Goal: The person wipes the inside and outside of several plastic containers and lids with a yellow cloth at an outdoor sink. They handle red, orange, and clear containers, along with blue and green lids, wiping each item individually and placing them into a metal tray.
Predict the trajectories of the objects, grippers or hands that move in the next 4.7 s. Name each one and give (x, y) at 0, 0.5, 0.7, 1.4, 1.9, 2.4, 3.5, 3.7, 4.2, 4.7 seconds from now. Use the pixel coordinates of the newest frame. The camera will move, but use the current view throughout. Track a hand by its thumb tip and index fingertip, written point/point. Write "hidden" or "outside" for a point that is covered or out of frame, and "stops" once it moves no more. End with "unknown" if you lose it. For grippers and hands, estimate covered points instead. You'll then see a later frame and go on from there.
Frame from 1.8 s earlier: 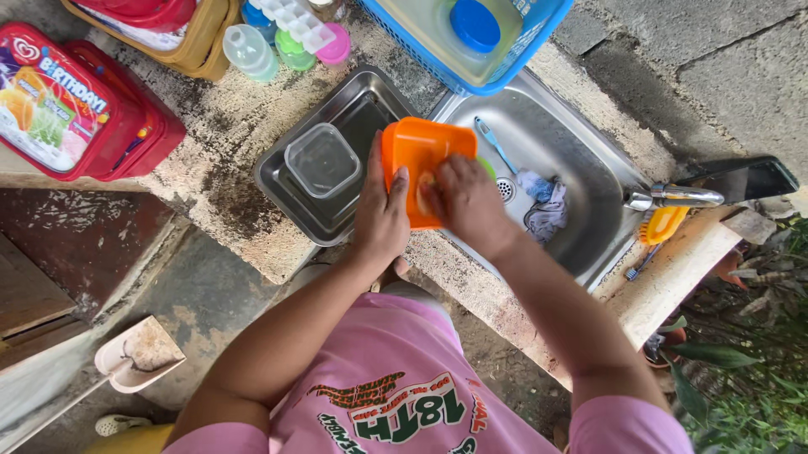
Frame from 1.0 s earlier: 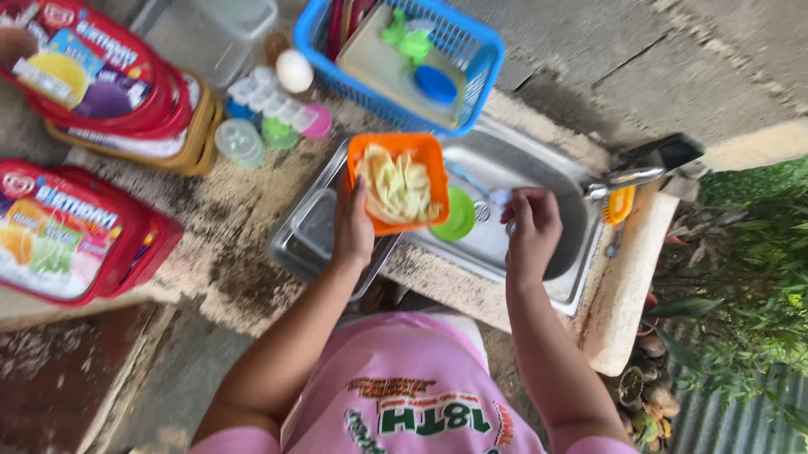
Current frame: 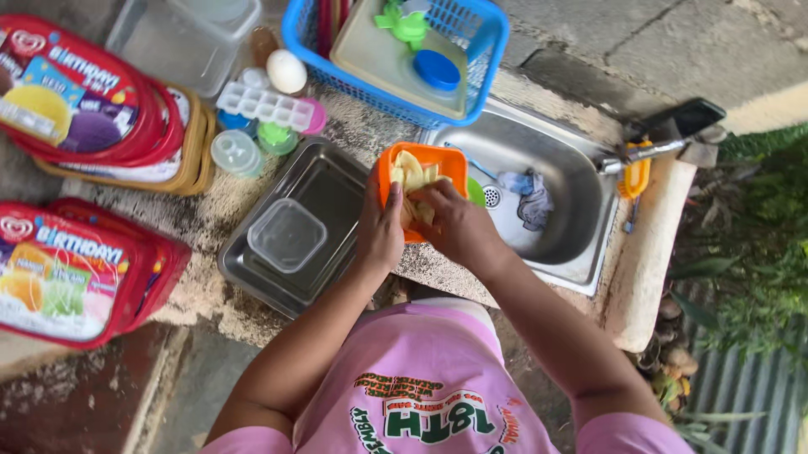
orange square container: (423, 187) (429, 179) (421, 163) (426, 176) (426, 164) (479, 168) (491, 111) (468, 97) (450, 96) (462, 196)
yellow cloth: (414, 183) (428, 150) (406, 196) (435, 178) (430, 205) (584, 116) (471, 103) (487, 120) (469, 127) (444, 145)
left hand: (392, 186)/(382, 158) (408, 172)/(386, 134) (394, 161)/(374, 126) (404, 145)/(397, 110) (405, 128)/(400, 123) (421, 130)/(431, 171) (430, 106)/(457, 100) (397, 94)/(430, 78) (404, 112)/(438, 89) (437, 149)/(453, 134)
right hand: (436, 211)/(439, 188) (427, 172)/(433, 160) (419, 192)/(422, 174) (439, 171)/(438, 154) (422, 230)/(426, 189) (583, 123)/(584, 102) (483, 153)/(474, 125) (518, 155)/(523, 114) (457, 136)/(453, 103) (484, 10)/outside

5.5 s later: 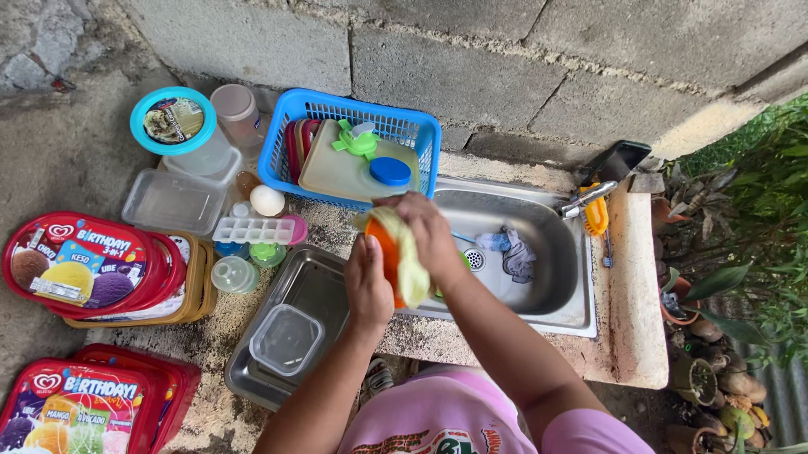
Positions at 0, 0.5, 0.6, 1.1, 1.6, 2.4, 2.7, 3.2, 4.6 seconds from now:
orange square container: (385, 256) (362, 215) (346, 221) (365, 307) (367, 279) (307, 332) (291, 334) (296, 338) (296, 338)
yellow cloth: (404, 252) (403, 298) (388, 304) (409, 328) (410, 285) (381, 264) (415, 190) (418, 185) (366, 278)
small clear square container: (285, 339) (285, 339) (285, 339) (285, 339) (295, 337) (304, 333) (294, 332) (301, 339) (301, 339)
round blue lid: (390, 172) (390, 172) (390, 172) (390, 172) (390, 172) (390, 172) (390, 172) (387, 149) (368, 296)
left hand: (371, 239)/(387, 230) (337, 253)/(344, 238) (329, 262)/(335, 250) (363, 371)/(347, 354) (281, 363)/(238, 340) (289, 349)/(251, 332) (299, 320)/(273, 299) (322, 295)/(307, 269) (345, 260)/(377, 243)
right hand: (402, 213)/(386, 200) (380, 272)/(379, 245) (390, 268)/(387, 262) (391, 298)/(387, 283) (380, 262)/(382, 250) (365, 237)/(377, 229) (378, 166)/(393, 142) (388, 180)/(390, 142) (374, 299)/(365, 284)

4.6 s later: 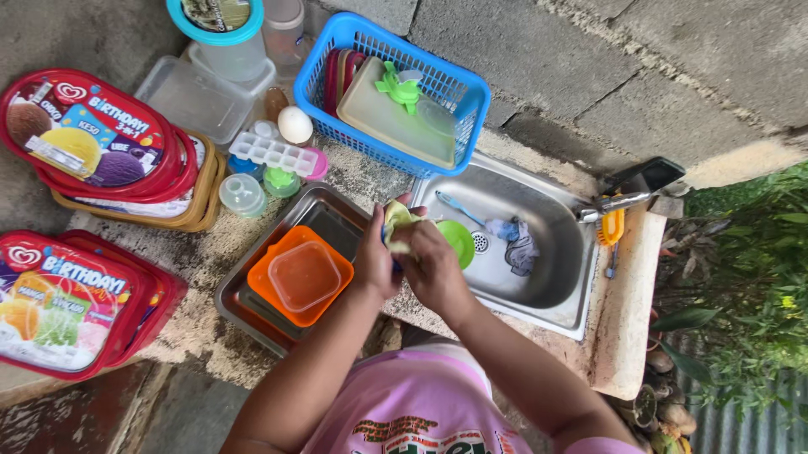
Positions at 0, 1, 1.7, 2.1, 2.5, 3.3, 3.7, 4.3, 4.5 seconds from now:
yellow cloth: (399, 226) (391, 218) (411, 202) (384, 192) (403, 184) (384, 267) (382, 273) (325, 229) (375, 205)
round blue lid: (390, 246) (365, 214) (407, 231) hidden hidden (362, 265) (377, 231) (371, 243) (369, 246)
left hand: (376, 203)/(410, 193) (353, 194)/(380, 194) (395, 227)/(416, 223) (353, 195)/(382, 189) (376, 224)/(397, 233) (380, 270)/(383, 261) (376, 244)/(371, 234) (325, 249)/(341, 233) (343, 247)/(362, 230)
right hand: (401, 249)/(398, 231) (380, 243)/(365, 228) (419, 178)/(417, 196) (375, 244)/(365, 215) (380, 231)/(374, 206) (358, 233)/(351, 228) (391, 201)/(383, 216) (346, 242)/(360, 229) (367, 211)/(376, 206)

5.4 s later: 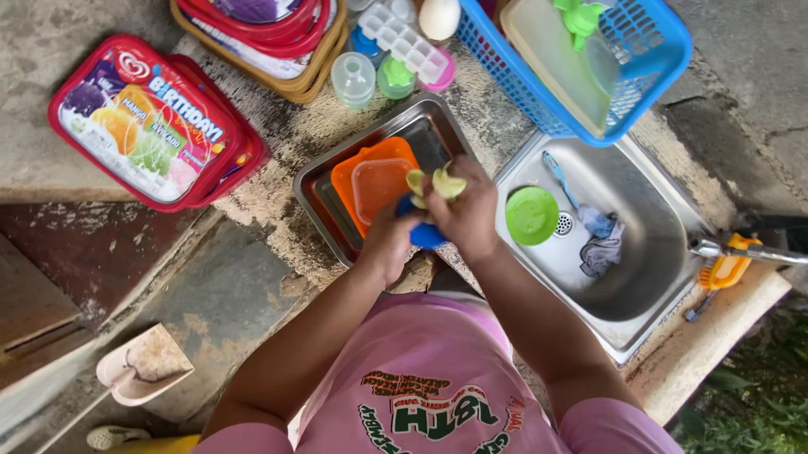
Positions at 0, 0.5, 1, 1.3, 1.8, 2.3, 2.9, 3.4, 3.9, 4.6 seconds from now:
orange square container: (377, 187) (377, 187) (377, 187) (401, 192) (398, 186) (383, 192) stops
yellow cloth: (437, 185) (443, 220) (520, 190) (499, 182) (433, 191) (516, 188) (568, 191) (568, 179) (534, 164) (528, 186)
round blue lid: (423, 222) (417, 203) (494, 169) (472, 164) (388, 189) stops
round clear lid: (601, 66) (601, 66) (601, 66) (601, 66) (601, 66) (601, 66) (604, 60) (537, 93) (500, 202) (496, 190)
left hand: (422, 212)/(426, 194) (415, 229)/(427, 206) (369, 203)/(329, 160) (373, 205)/(346, 160) (372, 204)/(352, 173) (503, 192)/(528, 151) (588, 87)/(597, 75) (521, 106)/(512, 99) (496, 219)/(511, 190) (508, 184)/(521, 158)
right hand: (432, 183)/(443, 188) (432, 202)/(434, 205) (505, 166)/(517, 163) (482, 163)/(494, 163) (436, 171)/(448, 169) (516, 177)/(531, 152) (589, 185)/(585, 177) (581, 182)/(580, 164) (516, 176)/(529, 144) (523, 217)/(542, 182)

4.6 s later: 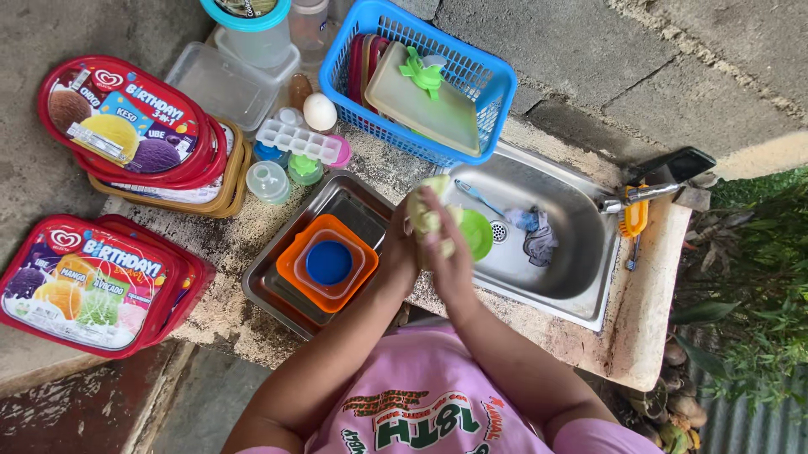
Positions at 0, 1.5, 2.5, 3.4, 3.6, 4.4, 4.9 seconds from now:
yellow cloth: (429, 212) (398, 206) (363, 251) (444, 219) (424, 227) (394, 251) (432, 241)
small clear square container: (328, 262) (328, 262) (328, 262) (334, 266) (329, 271) (316, 276) (319, 267)
round blue lid: (328, 262) (328, 262) (328, 262) (331, 265) (328, 269) (314, 275) (320, 265)
round clear lid: (412, 224) (370, 218) hidden (408, 192) (391, 205) hidden hidden
left hand: (417, 216)/(422, 192) (350, 223)/(387, 199) (362, 273)/(363, 259) (316, 277)/(262, 256) (307, 284)/(257, 255) (294, 287)/(253, 268) (410, 129)/(412, 103)
right hand: (435, 237)/(439, 205) (380, 241)/(378, 202) (353, 247)/(354, 244) (432, 195)/(431, 187) (412, 210)/(412, 201) (378, 237)/(378, 227) (425, 222)/(423, 219)

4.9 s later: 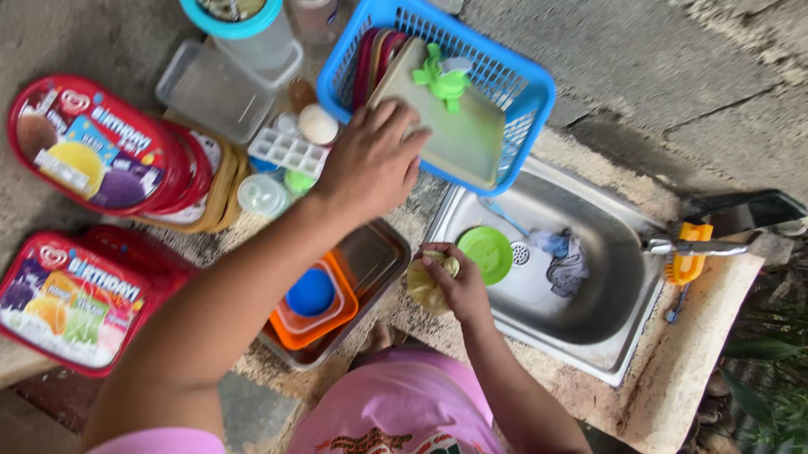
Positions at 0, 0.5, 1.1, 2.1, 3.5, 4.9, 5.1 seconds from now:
yellow cloth: (431, 281) (467, 261) (335, 235) (391, 303) (390, 313) (416, 256) (394, 258)
green clip lid with spout: (443, 77) (459, 83) (336, 260) (358, 287) (364, 289) (379, 265) hidden
left hand: (411, 162)/(415, 132) (459, 75)/(449, 42) (321, 229)/(347, 209) (377, 307)/(372, 281) (364, 303)/(361, 268) (405, 313)/(389, 262) (393, 283)/(383, 258)
right hand: (425, 261)/(424, 253) (484, 253)/(480, 232) (333, 280)/(325, 234) (370, 351)/(369, 298) (378, 293)/(367, 280) (405, 249)/(404, 225) (390, 279)/(389, 253)

